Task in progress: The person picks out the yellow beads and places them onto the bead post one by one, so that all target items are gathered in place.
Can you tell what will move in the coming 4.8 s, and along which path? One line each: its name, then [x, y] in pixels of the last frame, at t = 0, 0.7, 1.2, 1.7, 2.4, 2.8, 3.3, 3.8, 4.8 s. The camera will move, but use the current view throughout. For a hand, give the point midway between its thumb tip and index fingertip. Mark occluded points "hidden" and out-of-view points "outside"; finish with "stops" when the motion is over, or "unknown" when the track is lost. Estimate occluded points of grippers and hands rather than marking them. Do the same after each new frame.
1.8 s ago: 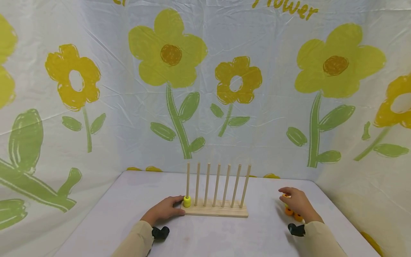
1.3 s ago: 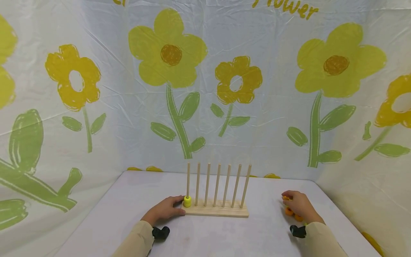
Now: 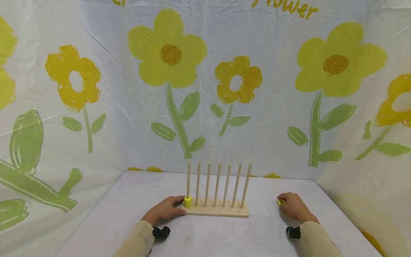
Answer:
yellow bead: [281, 203] [275, 197] [269, 195] [265, 196] [257, 197] [251, 199] [244, 201] [238, 199] [226, 185]
right hand: [282, 205] [274, 199] [268, 197] [264, 198] [255, 199] [250, 201] [243, 204] [237, 202] [224, 187]

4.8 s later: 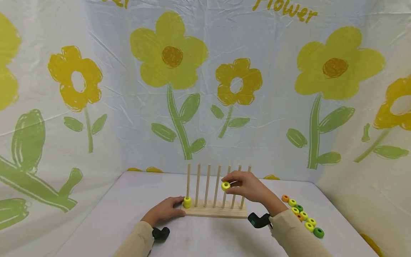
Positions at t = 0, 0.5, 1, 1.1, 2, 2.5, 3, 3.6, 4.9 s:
yellow bead: [226, 186] [219, 179] [212, 172] [211, 171] [200, 162] [194, 159] [191, 159] [189, 160] [187, 196]
right hand: [224, 188] [218, 180] [211, 173] [210, 171] [199, 163] [193, 159] [190, 160] [188, 161] [196, 163]

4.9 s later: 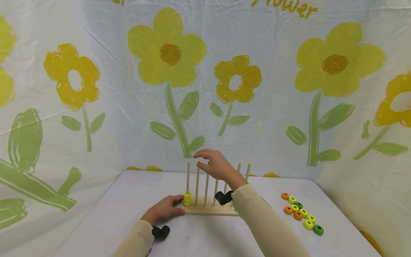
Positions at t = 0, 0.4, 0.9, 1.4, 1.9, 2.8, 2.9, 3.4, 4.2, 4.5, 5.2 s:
right hand: [195, 162] [200, 163] [207, 165] [218, 168] [229, 175] [253, 187] [256, 188] [268, 193] [281, 196] [286, 196] [291, 203]

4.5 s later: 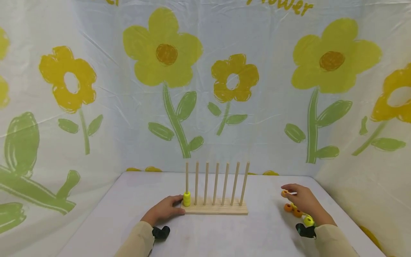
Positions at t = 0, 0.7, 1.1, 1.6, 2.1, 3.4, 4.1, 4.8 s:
yellow bead: hidden hidden hidden hidden hidden [278, 194] [265, 194] [252, 192]
right hand: [285, 194] [290, 201] [294, 204] [294, 205] [294, 206] [278, 196] [264, 196] [251, 193]

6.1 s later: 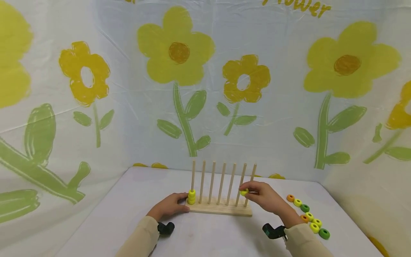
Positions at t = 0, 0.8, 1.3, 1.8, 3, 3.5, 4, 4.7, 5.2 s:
yellow bead: [244, 192] [238, 184] [224, 170] [217, 163] [202, 157] [196, 158] [195, 158] [192, 189] [192, 189]
right hand: [243, 195] [237, 186] [223, 172] [216, 164] [201, 157] [195, 158] [194, 159] [194, 160] [202, 159]

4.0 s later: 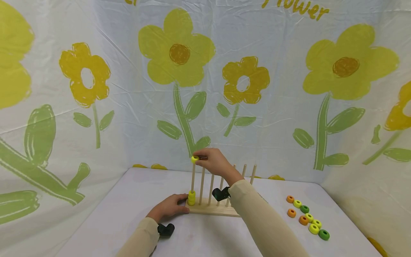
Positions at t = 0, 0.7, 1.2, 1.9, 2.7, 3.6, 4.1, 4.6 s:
yellow bead: [195, 159] [192, 190] stops
right hand: [194, 160] [194, 161] [202, 160] [224, 158] [251, 157] [271, 171] [277, 178] [284, 186]

